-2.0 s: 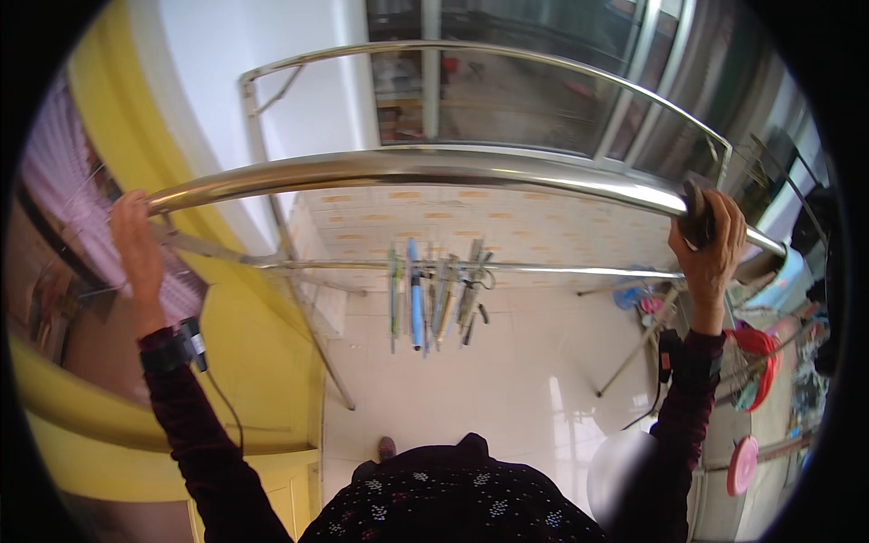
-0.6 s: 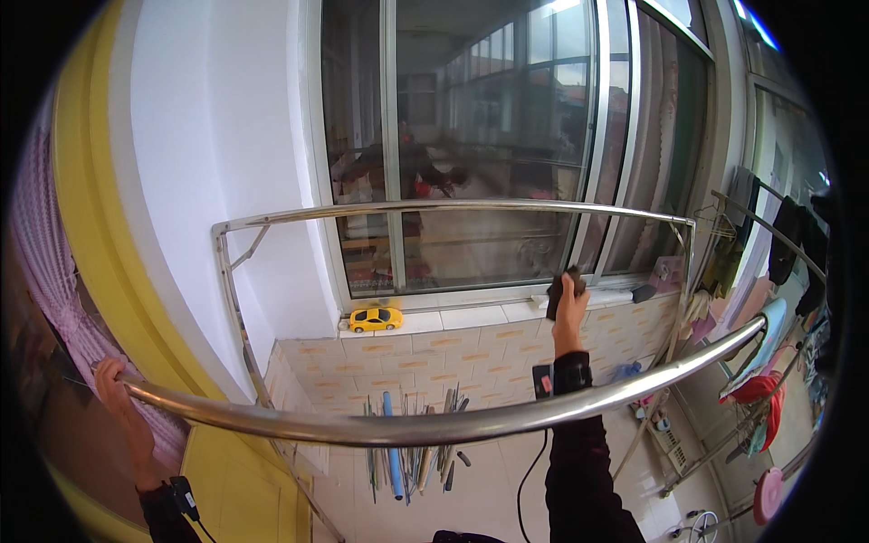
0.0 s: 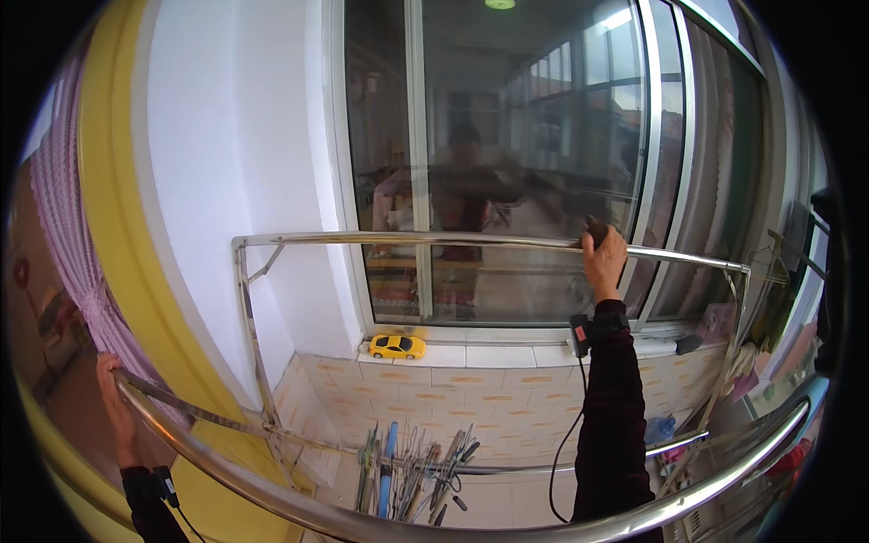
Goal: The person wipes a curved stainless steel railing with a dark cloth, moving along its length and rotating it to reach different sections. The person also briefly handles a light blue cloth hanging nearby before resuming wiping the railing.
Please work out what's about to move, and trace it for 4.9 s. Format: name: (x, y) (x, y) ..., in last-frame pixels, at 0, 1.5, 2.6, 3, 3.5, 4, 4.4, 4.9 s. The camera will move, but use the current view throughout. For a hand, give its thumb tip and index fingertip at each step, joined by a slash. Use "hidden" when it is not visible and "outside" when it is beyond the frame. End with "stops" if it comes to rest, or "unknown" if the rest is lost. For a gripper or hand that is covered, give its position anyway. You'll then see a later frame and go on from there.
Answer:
dark brown cloth: (596, 232) (327, 238) (621, 253) (560, 246) (402, 238) (315, 236) (297, 238) (428, 238)
right hand: (584, 234)/(601, 225) (336, 249)/(331, 225) (618, 265)/(624, 235) (556, 262)/(562, 229) (403, 254)/(406, 225) (316, 251)/(321, 228) (305, 252)/(303, 227) (432, 252)/(433, 221)

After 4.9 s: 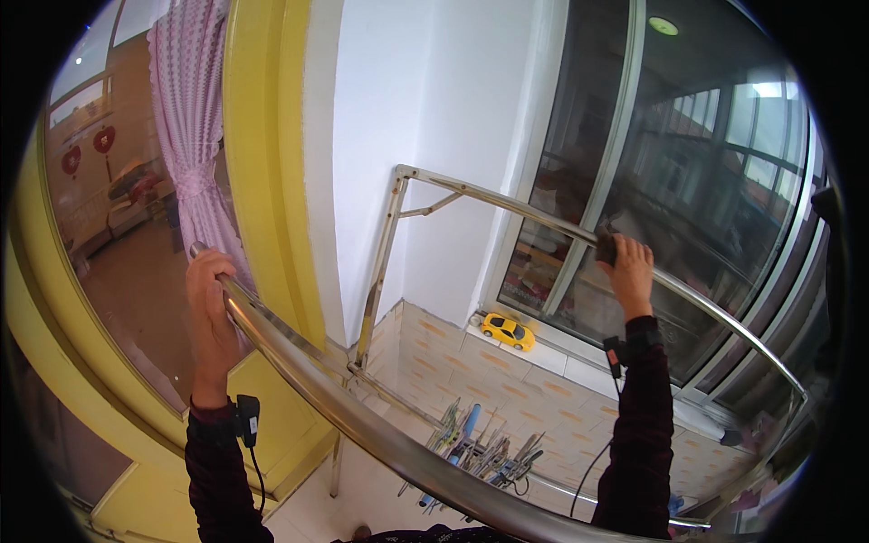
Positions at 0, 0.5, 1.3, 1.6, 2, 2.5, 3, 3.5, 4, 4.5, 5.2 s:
dark brown cloth: (607, 248) (712, 309) (608, 244) (579, 230) (490, 196) (420, 175) (441, 179) (516, 205) (632, 255) (524, 211) (534, 218)
left hand: (213, 283)/(228, 277) (206, 276)/(222, 274) (233, 301)/(233, 276) (239, 319)/(241, 277) (238, 323)/(242, 281) (241, 311)/(240, 272) (231, 332)/(238, 290) (235, 328)/(238, 283) (231, 322)/(237, 280) (225, 310)/(233, 279) (216, 308)/(227, 279)
right hand: (604, 263)/(618, 235) (706, 323)/(721, 296) (600, 255)/(616, 232) (567, 239)/(587, 219) (480, 204)/(499, 186) (418, 186)/(431, 167) (433, 184)/(452, 175) (508, 210)/(528, 196) (622, 253)/(640, 244) (514, 216)/(535, 201) (529, 230)/(545, 207)

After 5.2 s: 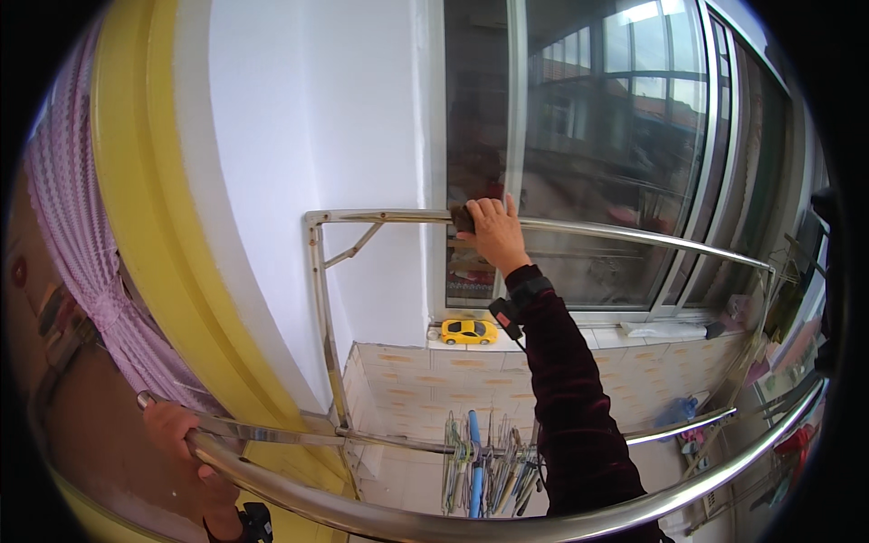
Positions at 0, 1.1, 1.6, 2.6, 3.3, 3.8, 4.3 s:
dark brown cloth: (463, 220) (625, 235) (488, 220) (597, 231) (626, 348) (722, 499) (699, 460)
left hand: (204, 470)/(193, 424) (196, 461)/(188, 425) (201, 459)/(193, 423) (200, 461)/(193, 421) (199, 448)/(190, 417) (220, 431)/(200, 408) (219, 419)/(203, 405)
right hand: (462, 234)/(470, 206) (619, 246)/(629, 218) (487, 233)/(492, 204) (596, 244)/(603, 215) (620, 359)/(631, 332) (705, 489)/(747, 471) (676, 479)/(714, 436)

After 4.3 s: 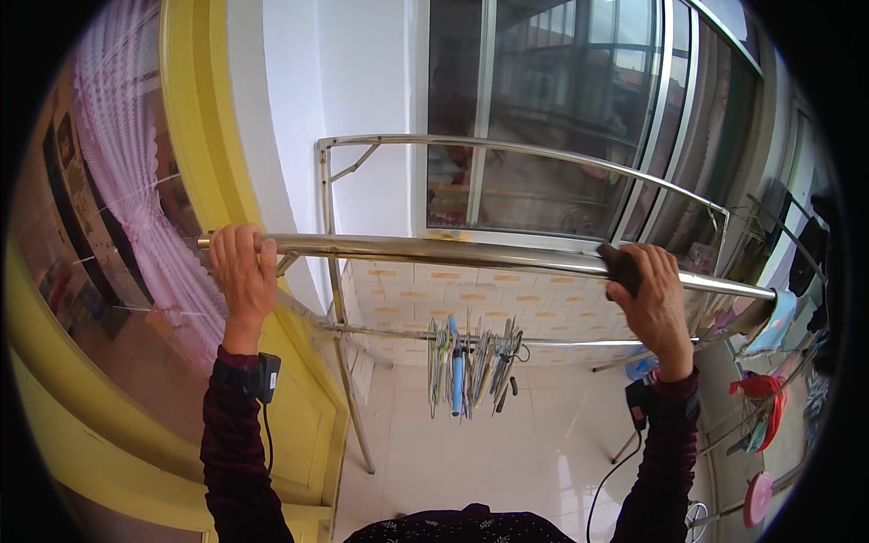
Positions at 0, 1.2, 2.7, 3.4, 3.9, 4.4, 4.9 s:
dark brown cloth: (621, 267) (582, 264) (368, 245) (677, 281) (747, 293) (664, 277) (407, 244)
left hand: (270, 239)/(257, 233) (242, 237)/(245, 233) (247, 235)/(247, 231) (237, 237)/(238, 230) (226, 241)/(228, 235) (249, 237)/(251, 239) (260, 231)/(262, 231)
right hand: (607, 286)/(626, 247) (569, 279)/(593, 255) (392, 258)/(392, 219) (675, 281)/(691, 262) (740, 299)/(753, 279) (655, 284)/(671, 254) (376, 271)/(426, 239)

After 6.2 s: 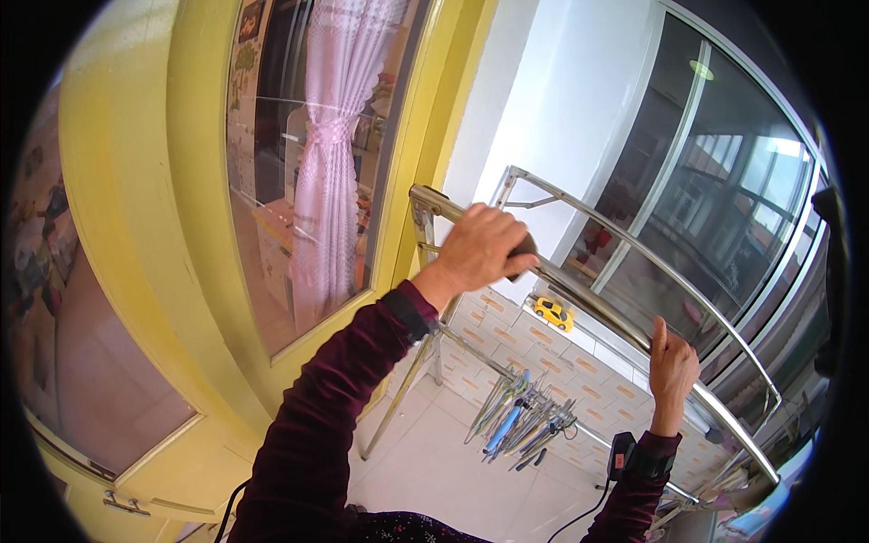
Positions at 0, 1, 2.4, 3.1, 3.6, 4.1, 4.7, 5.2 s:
dark brown cloth: (521, 254) (467, 220) (430, 325) (422, 260) (425, 313) (423, 332) (413, 273) (419, 303)
left hand: (532, 259)/(514, 235) (472, 214)/(458, 198) (412, 304)/(431, 308) (391, 249)/(402, 245) (406, 294)/(418, 296) (416, 309)/(431, 317) (397, 235)/(417, 235) (410, 310)/(418, 315)
right hand: (659, 319)/(661, 354) (665, 323)/(664, 355) (689, 344)/(680, 375) (666, 324)/(662, 355) (678, 342)/(671, 370) (692, 364)/(685, 385) (692, 364)/(684, 383) (694, 374)/(688, 392)

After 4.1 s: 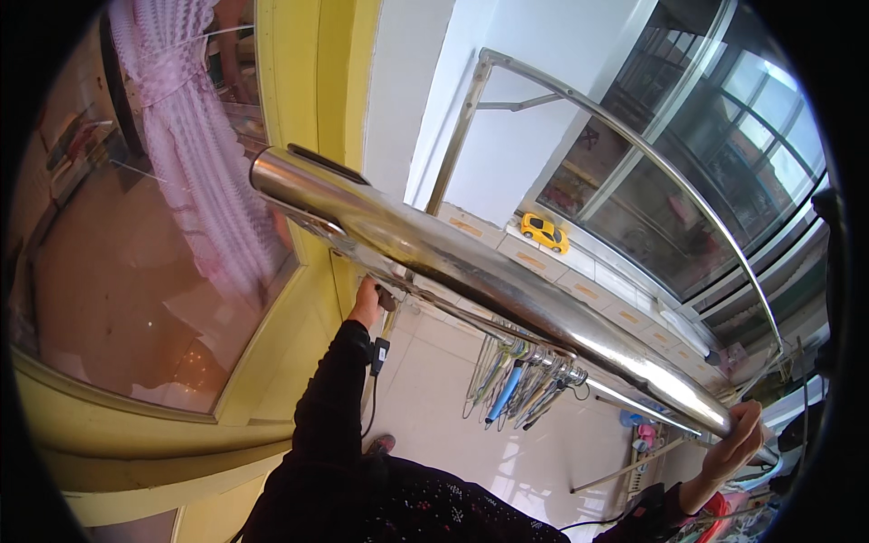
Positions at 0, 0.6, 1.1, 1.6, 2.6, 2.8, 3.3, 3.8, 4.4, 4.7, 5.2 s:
dark brown cloth: (386, 296) (349, 244) (370, 270) (384, 287) (389, 289) (400, 296) (383, 283) (332, 255) (386, 282) (378, 278) (360, 269)
left hand: (369, 267)/(391, 273) (309, 195)/(343, 182) (362, 266)/(375, 267) (349, 282)/(368, 265) (356, 276)/(367, 267) (370, 284)/(387, 271) (372, 266)/(379, 262) (310, 225)/(335, 209) (380, 271)/(390, 264) (402, 291)/(398, 281) (384, 278)/(390, 266)
right hand: (754, 410)/(736, 420) (753, 408)/(735, 417) (750, 418)/(737, 428) (751, 404)/(733, 418) (752, 403)/(732, 416) (750, 407)/(734, 420) (753, 403)/(730, 417) (749, 397)/(728, 402) (752, 406)/(730, 415) stops

